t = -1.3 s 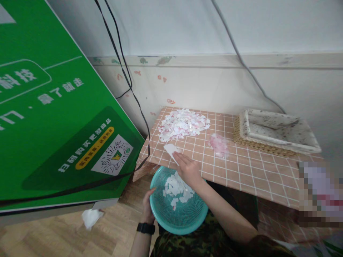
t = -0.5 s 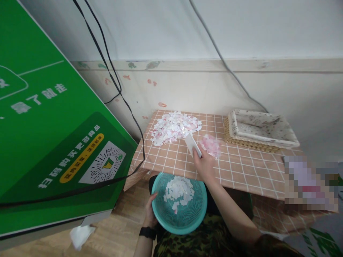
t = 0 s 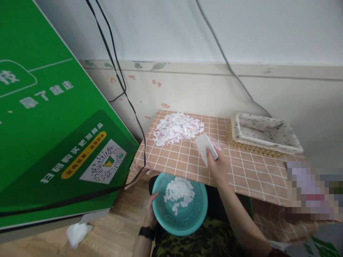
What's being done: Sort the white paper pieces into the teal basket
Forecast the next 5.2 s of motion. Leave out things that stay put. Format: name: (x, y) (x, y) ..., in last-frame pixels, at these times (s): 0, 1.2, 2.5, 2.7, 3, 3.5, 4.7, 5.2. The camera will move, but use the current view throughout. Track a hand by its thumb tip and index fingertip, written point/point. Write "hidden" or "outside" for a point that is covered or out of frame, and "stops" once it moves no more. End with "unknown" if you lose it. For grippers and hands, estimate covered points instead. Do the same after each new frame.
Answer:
white scraper card: (206, 148) (187, 143) (190, 138) (190, 138) (192, 135) (194, 138) (193, 145) (194, 143)
right hand: (210, 151)/(209, 148) (191, 145)/(189, 141) (193, 141)/(191, 137) (194, 140)/(191, 137) (196, 137)/(194, 134) (199, 139)/(197, 137) (199, 146)/(196, 145) (199, 145)/(197, 142)

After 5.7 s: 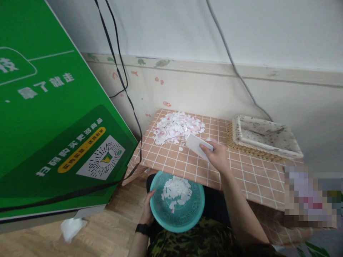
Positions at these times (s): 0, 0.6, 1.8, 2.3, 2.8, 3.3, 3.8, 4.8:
white scraper card: (198, 146) (193, 146) (188, 141) (184, 141) (183, 141) (189, 141) (191, 150) (187, 173)
small bunch of white paper pieces: (181, 149) (181, 149) (181, 149) (181, 149) (181, 149) (181, 149) (182, 153) (179, 172)
right hand: (202, 145)/(201, 143) (198, 144)/(196, 143) (192, 142)/(189, 139) (188, 141)/(186, 141) (189, 141)/(186, 142) (193, 141)/(192, 140) (196, 151)/(193, 150) (193, 175)/(187, 171)

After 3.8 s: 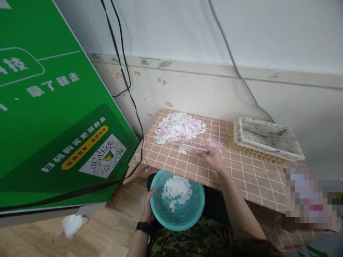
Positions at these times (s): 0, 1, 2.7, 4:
white scraper card: (192, 149) (188, 172) (179, 143) (185, 147)
small bunch of white paper pieces: (183, 152) (179, 171) hidden hidden
right hand: (197, 150)/(194, 150) (193, 175)/(188, 170) (185, 143)/(183, 142) (189, 147)/(186, 146)

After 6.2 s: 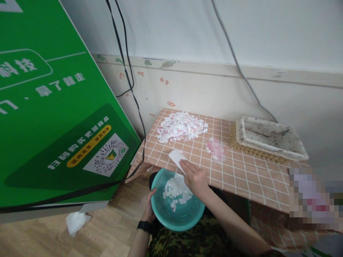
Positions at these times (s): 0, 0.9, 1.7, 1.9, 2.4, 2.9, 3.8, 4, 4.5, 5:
white scraper card: (178, 159) (196, 142) (200, 140) (199, 141) (196, 140) (192, 139) (193, 135) (191, 135) (189, 135) (188, 136)
right hand: (188, 172)/(179, 162) (200, 145)/(198, 143) (205, 143)/(202, 140) (204, 144)/(202, 141) (199, 142)/(196, 140) (196, 140)/(193, 138) (198, 136)/(196, 135) (196, 135)/(193, 133) (195, 135)/(193, 134) (193, 136)/(191, 136)

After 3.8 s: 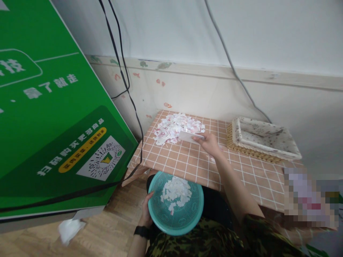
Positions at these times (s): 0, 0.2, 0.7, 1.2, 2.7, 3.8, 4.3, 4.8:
white scraper card: (190, 137) (188, 136) (186, 137) (185, 137) (182, 140) (180, 141) (189, 146) (191, 145)
right hand: (194, 138)/(193, 137) (192, 137)/(190, 135) (191, 136)/(190, 135) (190, 138)/(188, 138) (187, 140)/(185, 140) (185, 140)/(183, 140) (195, 145)/(193, 146) (196, 147)/(193, 146)

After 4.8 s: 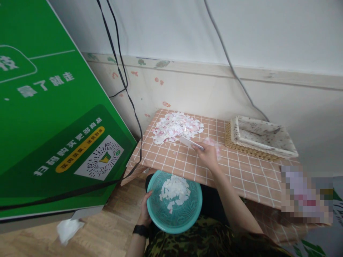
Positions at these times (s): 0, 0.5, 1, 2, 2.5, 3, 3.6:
white scraper card: (190, 143) (189, 147) (188, 151) (207, 151) (187, 141) stops
pink paper piece: (174, 144) (174, 144) (176, 152) hidden hidden hidden hidden
right hand: (195, 146)/(192, 145) (194, 149)/(191, 147) (192, 152)/(189, 151) (212, 153)/(212, 150) (191, 145)/(189, 141) stops

